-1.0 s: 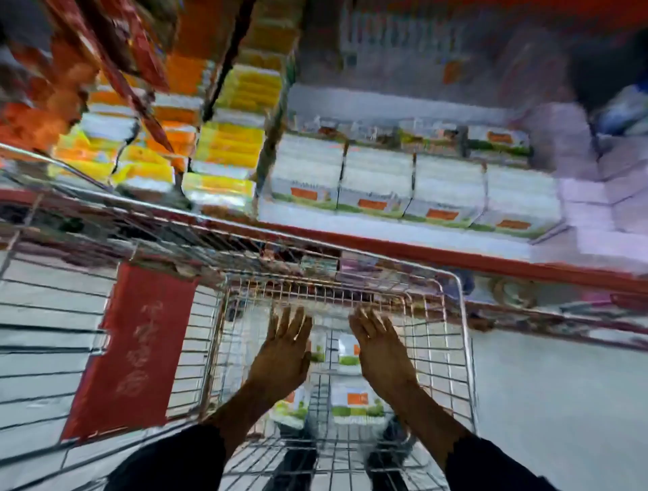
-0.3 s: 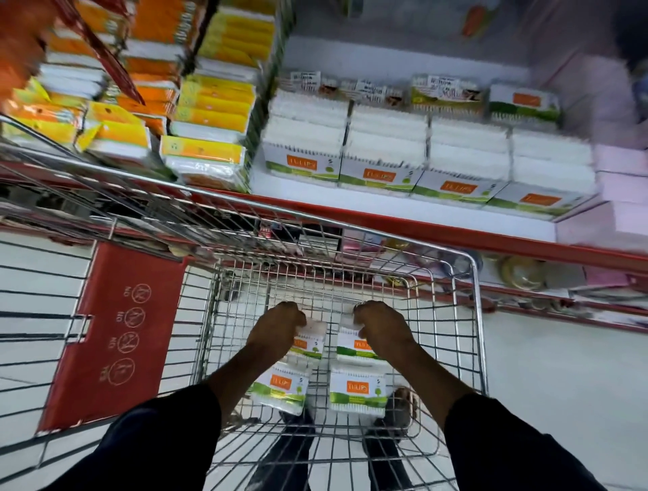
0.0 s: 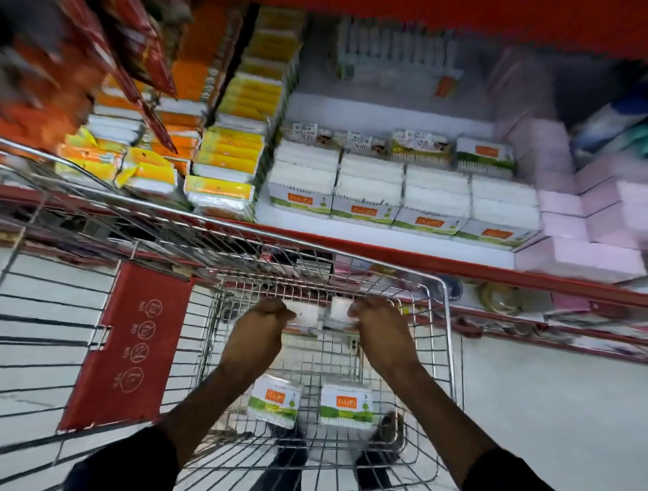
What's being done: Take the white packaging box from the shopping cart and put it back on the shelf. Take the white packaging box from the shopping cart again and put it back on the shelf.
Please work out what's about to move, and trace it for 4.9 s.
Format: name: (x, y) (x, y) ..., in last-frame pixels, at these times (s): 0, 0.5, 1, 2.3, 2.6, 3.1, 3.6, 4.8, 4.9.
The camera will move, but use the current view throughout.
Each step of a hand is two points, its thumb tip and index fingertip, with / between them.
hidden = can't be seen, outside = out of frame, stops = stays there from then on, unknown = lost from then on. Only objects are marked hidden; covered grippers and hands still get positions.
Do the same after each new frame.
white Tulips cotton swab box: (301, 317) (297, 210) (299, 205) (300, 210) (295, 211) stops
white Tulips cotton swab box: (347, 314) (369, 201) (359, 213) (358, 217) (362, 222) stops
white Tulips cotton swab box: (274, 400) (274, 400) (274, 400) (274, 400) (274, 400) (284, 408) (285, 396) (501, 229) (493, 230)
white Tulips cotton swab box: (346, 404) (346, 404) (346, 404) (346, 404) (346, 404) (339, 405) (339, 398) (583, 243) (574, 242)
left hand: (271, 335)/(291, 320) (262, 228)/(282, 210) (270, 226)/(293, 204) (283, 225)/(294, 199) (308, 314)/(308, 269) (276, 402)/(289, 377) (266, 392)/(283, 384) (450, 252)/(477, 235) (446, 252)/(473, 235)
right hand: (373, 335)/(350, 316) (399, 235)/(380, 201) (380, 243)/(359, 213) (365, 237)/(355, 209) (350, 319)/(356, 275) (349, 399)/(343, 375) (354, 390)/(350, 393) (576, 261)/(559, 234) (567, 259)/(546, 249)

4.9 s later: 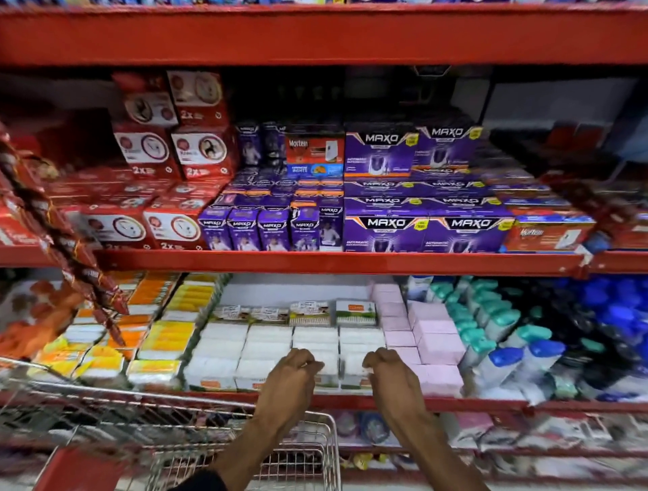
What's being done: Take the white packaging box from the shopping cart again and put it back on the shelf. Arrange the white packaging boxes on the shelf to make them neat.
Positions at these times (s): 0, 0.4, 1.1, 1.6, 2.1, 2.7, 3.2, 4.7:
left hand: (305, 389)/(321, 374) (304, 391)/(323, 372) (303, 381)/(327, 362) (304, 380)/(326, 360) (304, 382)/(328, 360) (214, 408)/(224, 368) (207, 401)/(218, 369) (315, 407)/(313, 370)
right hand: (378, 381)/(365, 376) (379, 382)/(362, 366) (370, 387)/(349, 366) (368, 385)/(351, 366) (368, 389)/(352, 368) (288, 397)/(262, 358) (262, 399)/(246, 361) (347, 398)/(358, 365)

